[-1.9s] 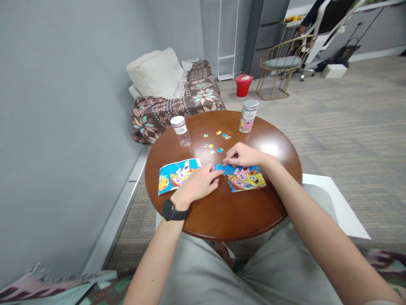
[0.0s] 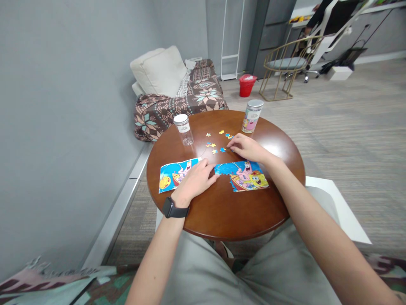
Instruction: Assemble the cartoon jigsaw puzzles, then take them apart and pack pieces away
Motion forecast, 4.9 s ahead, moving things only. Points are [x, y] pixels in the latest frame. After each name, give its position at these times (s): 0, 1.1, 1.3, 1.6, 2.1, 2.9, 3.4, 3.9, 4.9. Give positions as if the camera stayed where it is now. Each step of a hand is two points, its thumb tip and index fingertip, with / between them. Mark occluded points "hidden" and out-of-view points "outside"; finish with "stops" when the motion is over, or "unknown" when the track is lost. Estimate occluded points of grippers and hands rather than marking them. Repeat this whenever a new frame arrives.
right hand: [231, 148]/[226, 149] [238, 152]/[229, 152] [238, 153]/[227, 152] [238, 151]/[232, 151] [232, 155]/[229, 154] [229, 153]/[226, 153] stops

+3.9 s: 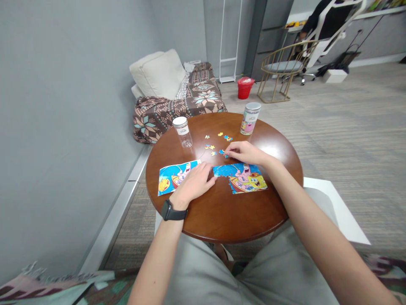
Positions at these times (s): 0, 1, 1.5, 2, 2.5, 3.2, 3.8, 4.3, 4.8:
right hand: [225, 154]/[225, 158] [228, 156]/[226, 158] [233, 157]/[230, 159] [228, 159]/[231, 158] [228, 160]/[227, 160] [227, 160]/[225, 159] stops

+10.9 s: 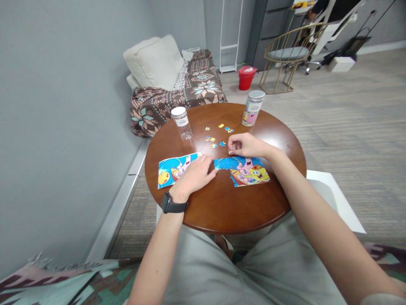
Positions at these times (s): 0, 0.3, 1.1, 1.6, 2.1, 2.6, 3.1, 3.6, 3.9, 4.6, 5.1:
right hand: [229, 154]/[233, 152] [227, 153]/[228, 152] [233, 151]/[229, 151] [234, 151]/[232, 150] [235, 149]/[228, 151] [232, 149]/[227, 150] [232, 148]/[229, 146] [233, 147]/[227, 144] [231, 149]/[228, 146] [237, 149]/[227, 148] [231, 149]/[228, 148]

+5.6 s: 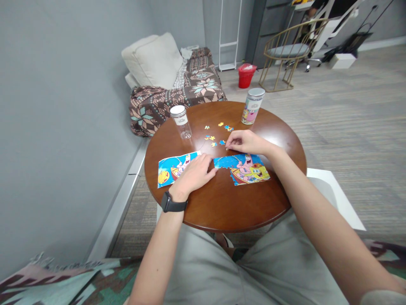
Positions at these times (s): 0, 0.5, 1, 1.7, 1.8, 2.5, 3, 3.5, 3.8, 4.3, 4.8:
yellow puzzle piece: [221, 124] [221, 124] [221, 124] [221, 124] [221, 124] [221, 124] [221, 132] [222, 132] [221, 134] stops
blue patterned puzzle pieces: [228, 128] [228, 128] [228, 128] [228, 128] [228, 128] [227, 127] [228, 129] [229, 132] [227, 132] [226, 134] [225, 136]
left hand: [216, 169]/[214, 165] [215, 167]/[214, 163] [207, 152]/[204, 157] [204, 140]/[203, 136] [205, 140]/[204, 138] [207, 138]/[213, 133] [210, 137]/[215, 133] [214, 138]/[215, 137] stops
right hand: [227, 148]/[228, 148] [235, 148]/[227, 148] [234, 144]/[228, 144] [241, 136]/[235, 137] [243, 135]/[238, 135] [228, 129]/[224, 122] [226, 131]/[219, 132] [226, 134]/[221, 133] [224, 136]/[220, 134] [222, 136]/[218, 136] [226, 136]/[218, 137]

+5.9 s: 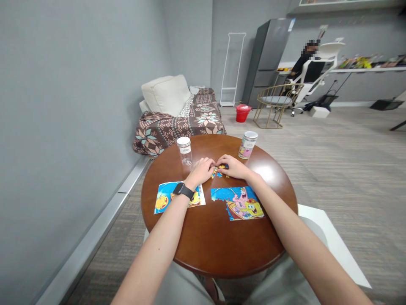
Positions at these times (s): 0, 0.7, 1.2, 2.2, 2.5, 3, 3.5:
left hand: [213, 168]/[215, 167] [214, 171]/[212, 169] [211, 173]/[212, 168] [202, 171]/[206, 169] [206, 169]/[209, 171] [212, 175]/[210, 170] [209, 172]/[210, 171]

